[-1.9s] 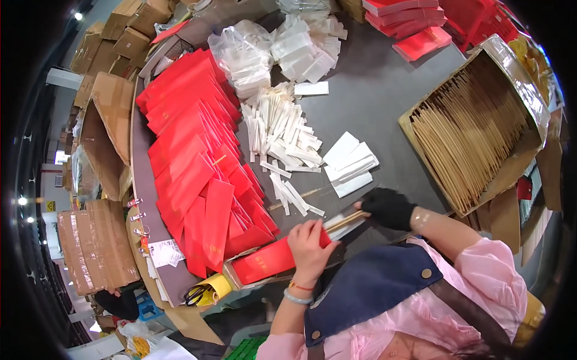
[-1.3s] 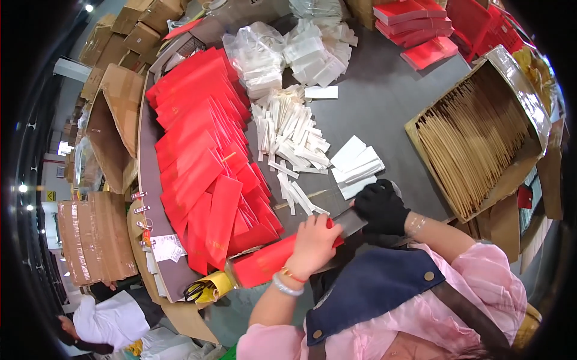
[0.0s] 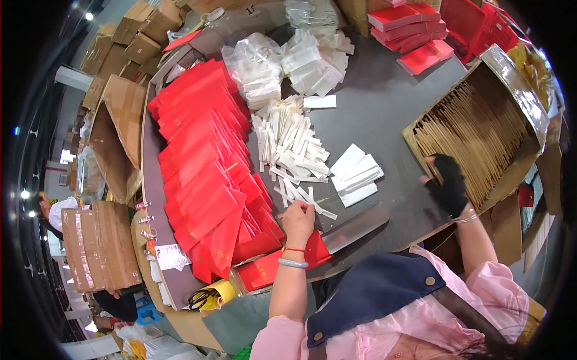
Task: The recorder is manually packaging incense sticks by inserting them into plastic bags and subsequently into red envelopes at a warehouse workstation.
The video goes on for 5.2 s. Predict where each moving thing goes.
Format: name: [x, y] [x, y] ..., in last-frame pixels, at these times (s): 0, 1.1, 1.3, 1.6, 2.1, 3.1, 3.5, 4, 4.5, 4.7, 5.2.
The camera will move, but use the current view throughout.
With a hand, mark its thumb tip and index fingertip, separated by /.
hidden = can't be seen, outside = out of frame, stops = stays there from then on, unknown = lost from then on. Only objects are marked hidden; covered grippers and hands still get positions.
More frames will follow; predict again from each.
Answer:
metal scoop: [355, 228] [355, 228] [355, 228] [355, 228] [361, 219] [374, 221] [369, 220] [360, 227] stops
red envelope: [275, 266] [289, 259] [283, 262] [287, 259] [287, 260] [222, 210] stops
pair of wooden sticks: hidden [421, 165] [358, 225] [358, 221] hidden hidden hidden hidden hidden hidden hidden
pair of wooden sticks: hidden hidden hidden hidden hidden hidden hidden hidden hidden [484, 125] [364, 215]
flat white packet: hidden hidden hidden hidden hidden hidden hidden hidden [368, 162] [364, 157] [352, 229]
thin white paper sachet: hidden hidden hidden hidden hidden hidden hidden [318, 187] [325, 157] hidden hidden
left hand: [312, 207]/[305, 208] [347, 235]/[341, 226] [336, 251]/[325, 229] [342, 250]/[332, 224] [334, 245]/[341, 232] [332, 243]/[300, 227] [328, 240]/[305, 223] [318, 197]/[312, 198] [351, 176]/[344, 167] [351, 178]/[344, 171] [341, 241]/[335, 230]
right hand: [428, 180]/[432, 162] [449, 176]/[447, 170] [393, 214]/[383, 210] [381, 211]/[379, 207] [363, 236]/[358, 211] [375, 238]/[371, 212] [343, 257]/[336, 229] [474, 166]/[479, 157] [479, 167]/[482, 159] [481, 159]/[483, 148] [394, 213]/[387, 204]

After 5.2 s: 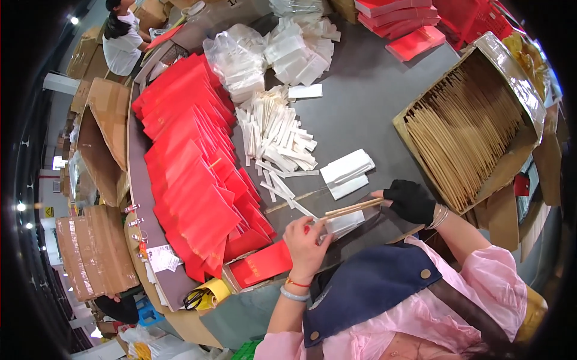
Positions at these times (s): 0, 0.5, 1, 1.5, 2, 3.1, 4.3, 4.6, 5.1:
metal scoop: [352, 220] [352, 220] [353, 211] [359, 206] [345, 222] [352, 220] stops
red envelope: [272, 261] [273, 262] [275, 258] [211, 226] stops
red envelope: hidden hidden hidden [266, 262] [270, 261] [287, 259] [287, 259] [287, 259] [281, 259]
pair of wooden sticks: [353, 208] [344, 222] hidden hidden hidden hidden hidden hidden hidden
flat white packet: hidden hidden hidden hidden hidden hidden [336, 170] [342, 196] [346, 220]
left hand: [330, 236]/[324, 225] [329, 249]/[318, 225] [329, 239]/[333, 220] [299, 233]/[273, 219] [319, 236]/[290, 220] [295, 197]/[290, 195] [330, 181]/[325, 166] [337, 211]/[331, 197] [328, 233]/[323, 229]
right hand: [385, 205]/[376, 196] [370, 215]/[364, 207] [347, 233]/[340, 209] [370, 220]/[368, 190] [343, 246]/[337, 217] [463, 103]/[470, 98] [408, 212]/[412, 201] [446, 177]/[445, 173] [462, 149]/[465, 145]

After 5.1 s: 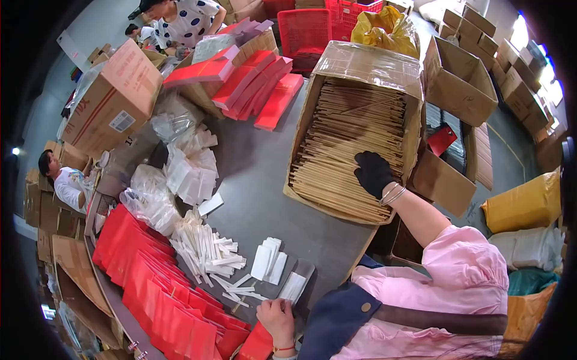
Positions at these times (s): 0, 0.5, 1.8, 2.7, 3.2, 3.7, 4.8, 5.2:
metal scoop: [298, 283] [298, 283] [293, 282] [291, 288] [289, 292] [277, 296] stops
red envelope: [258, 342] [252, 349] [258, 344] [193, 335] stops
red envelope: hidden hidden hidden [262, 347] [259, 344] [266, 336] [260, 345] [266, 340]
left hand: [289, 304]/[283, 303] [287, 315]/[272, 311] [293, 310]/[283, 296] [286, 311]/[256, 313] [285, 311]/[257, 310] [243, 283]/[240, 282] [293, 312]/[274, 304] [300, 308]/[277, 296]
right hand: [355, 169]/[357, 163] [319, 245]/[315, 245] [300, 304]/[284, 288] [316, 289]/[297, 269] [307, 308]/[289, 289] [371, 156]/[371, 143] [321, 261]/[309, 260] [307, 277]/[299, 272]

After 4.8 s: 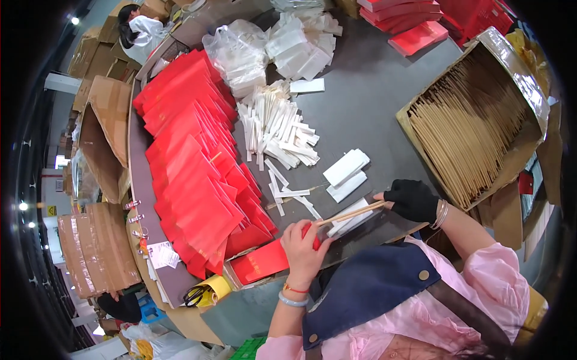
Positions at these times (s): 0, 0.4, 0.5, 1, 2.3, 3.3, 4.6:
metal scoop: [355, 220] [355, 220] [355, 220] [340, 199] [355, 218] [355, 218] [360, 202]
red envelope: [272, 258] [281, 256] [280, 255] [229, 238] [210, 230] [210, 230] hidden
red envelope: hidden hidden hidden [276, 259] [276, 259] [276, 259] [213, 232]
flat white packet: hidden hidden hidden hidden [342, 171] [351, 214] hidden
left hand: [330, 241]/[319, 223] [337, 242]/[325, 216] [336, 240]/[323, 215] [274, 229]/[275, 219] [294, 206]/[288, 195] [341, 223]/[334, 213] [276, 229]/[261, 216]
right hand: [389, 207]/[379, 198] [364, 213]/[359, 205] [369, 206]/[368, 196] [366, 214]/[362, 185] [378, 200]/[375, 173] [459, 153]/[459, 145] [368, 216]/[367, 185]

